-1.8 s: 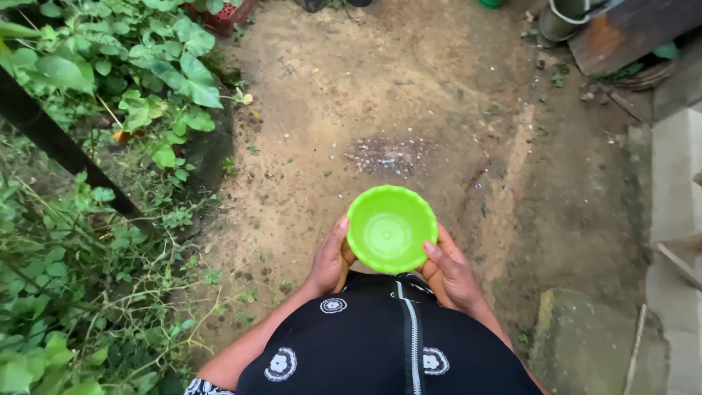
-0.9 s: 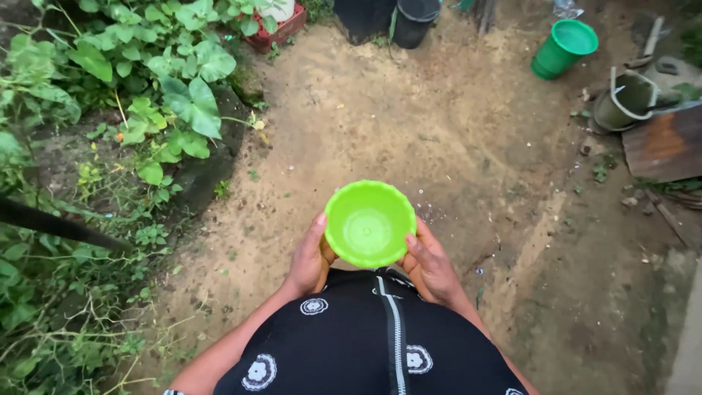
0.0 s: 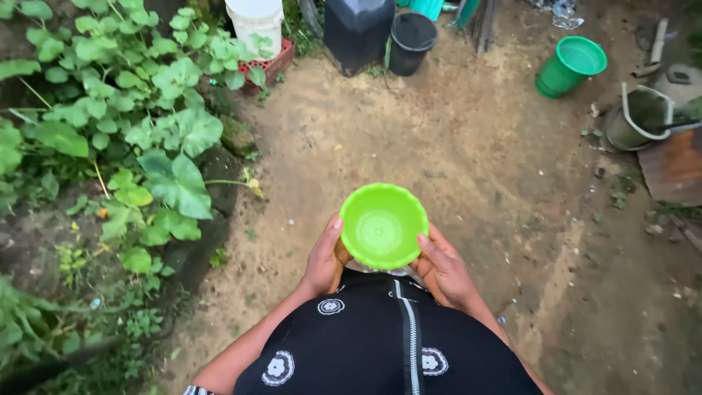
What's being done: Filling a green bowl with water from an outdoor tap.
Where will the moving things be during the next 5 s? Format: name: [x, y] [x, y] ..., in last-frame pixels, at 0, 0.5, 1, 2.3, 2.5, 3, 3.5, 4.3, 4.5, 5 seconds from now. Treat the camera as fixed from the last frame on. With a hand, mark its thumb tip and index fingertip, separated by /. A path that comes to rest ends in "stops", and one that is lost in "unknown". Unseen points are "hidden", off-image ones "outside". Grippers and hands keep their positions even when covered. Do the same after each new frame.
green plastic bowl: [384, 226] [369, 155] [410, 70] outside outside outside outside outside outside outside
left hand: [339, 222]/[349, 204] [330, 153]/[338, 142] [379, 67]/[379, 63] outside outside outside outside outside outside outside
right hand: [423, 238]/[414, 214] [403, 162]/[395, 147] [442, 72]/[430, 63] outside outside outside outside outside outside outside

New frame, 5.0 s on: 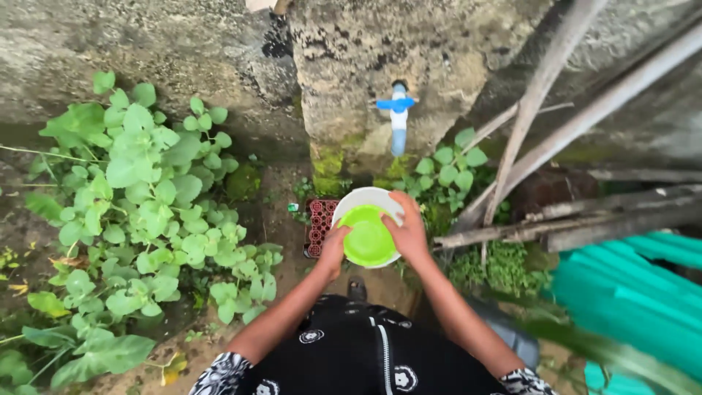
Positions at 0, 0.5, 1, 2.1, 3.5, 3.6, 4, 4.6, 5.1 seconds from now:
green plastic bowl: [367, 235] [390, 184] [397, 172] [397, 173] [378, 185] [375, 187] [362, 198] [325, 236] [247, 307]
left hand: [350, 228]/[349, 217] [374, 178]/[372, 173] [380, 164]/[376, 160] [381, 163]/[377, 160] [361, 179]/[359, 176] [355, 182]/[354, 179] [341, 195]/[339, 190] [298, 240]/[294, 226] [214, 329]/[205, 306]
right hand: [382, 218]/[390, 196] [373, 119]/[390, 96] [375, 115]/[387, 112] [377, 114]/[389, 112] [375, 108]/[392, 103] [374, 110]/[389, 102] [386, 166]/[385, 153] [341, 200]/[326, 205] [253, 260]/[238, 269]

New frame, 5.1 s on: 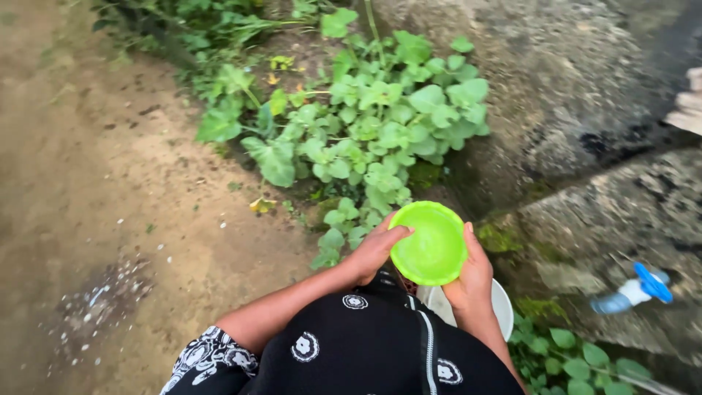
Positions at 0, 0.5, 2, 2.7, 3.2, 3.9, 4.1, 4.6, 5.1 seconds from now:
green plastic bowl: [429, 242] [382, 243] [130, 344] [15, 332] outside outside outside outside outside
left hand: [408, 229]/[408, 212] [338, 233]/[345, 220] outside/[65, 368] outside outside outside outside outside outside
right hand: [470, 228]/[450, 219] [418, 212]/[399, 207] [131, 285]/[121, 296] outside outside outside outside outside outside

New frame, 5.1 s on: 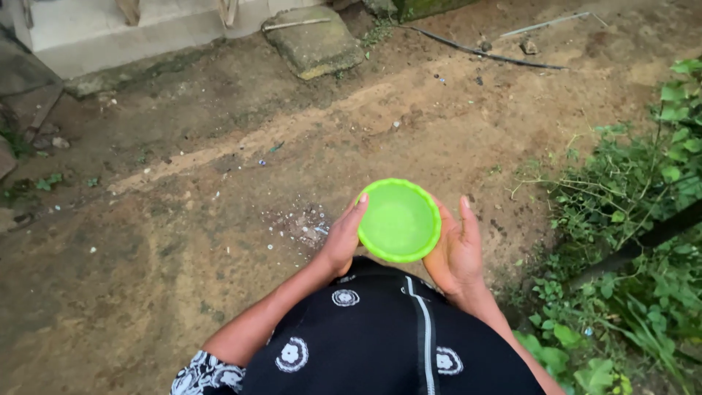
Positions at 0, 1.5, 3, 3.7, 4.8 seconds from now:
green plastic bowl: [398, 221] [468, 71] outside outside outside
left hand: [361, 202]/[368, 194] [437, 59]/[442, 62] outside outside outside
right hand: [467, 200]/[423, 191] [530, 39]/[489, 46] outside outside outside

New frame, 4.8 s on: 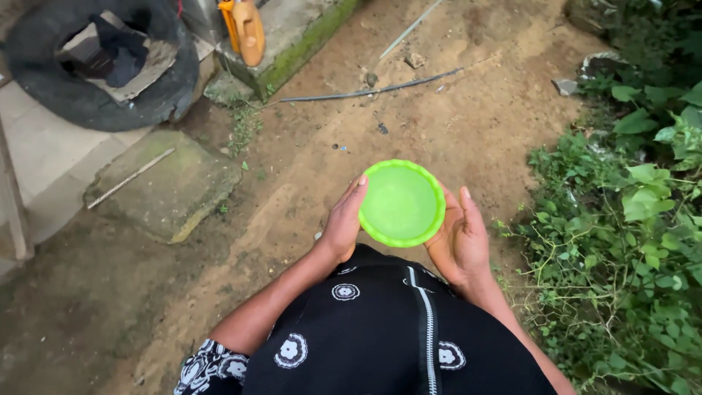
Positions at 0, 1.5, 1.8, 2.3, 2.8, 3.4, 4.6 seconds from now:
green plastic bowl: [400, 203] [521, 108] [527, 91] [520, 40] [511, 16] outside outside
left hand: [363, 182]/[372, 175] [482, 92]/[485, 93] [489, 75]/[491, 78] [490, 27]/[495, 31] [481, 6]/[487, 11] outside outside
right hand: [467, 189]/[428, 176] [595, 94]/[554, 87] [603, 78]/[564, 72] [587, 26]/[554, 23] outside outside outside

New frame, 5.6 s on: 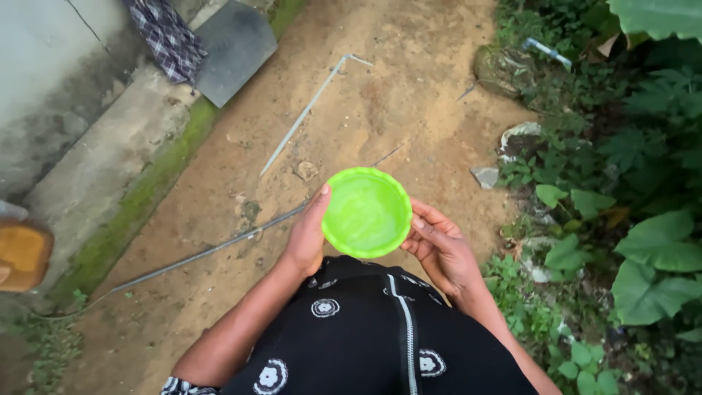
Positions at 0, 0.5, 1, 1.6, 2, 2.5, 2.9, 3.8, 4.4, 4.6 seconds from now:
green plastic bowl: [365, 213] [417, 150] [439, 107] [431, 39] [417, 19] outside outside outside outside outside
left hand: [323, 193]/[335, 182] [375, 133]/[383, 127] [402, 89]/[409, 88] [397, 26]/[404, 28] outside/[396, 1] outside outside outside outside outside
right hand: [417, 223]/[406, 202] [476, 157]/[459, 139] [502, 119]/[482, 105] [482, 44]/[467, 35] [475, 24]/[462, 20] outside outside outside outside outside

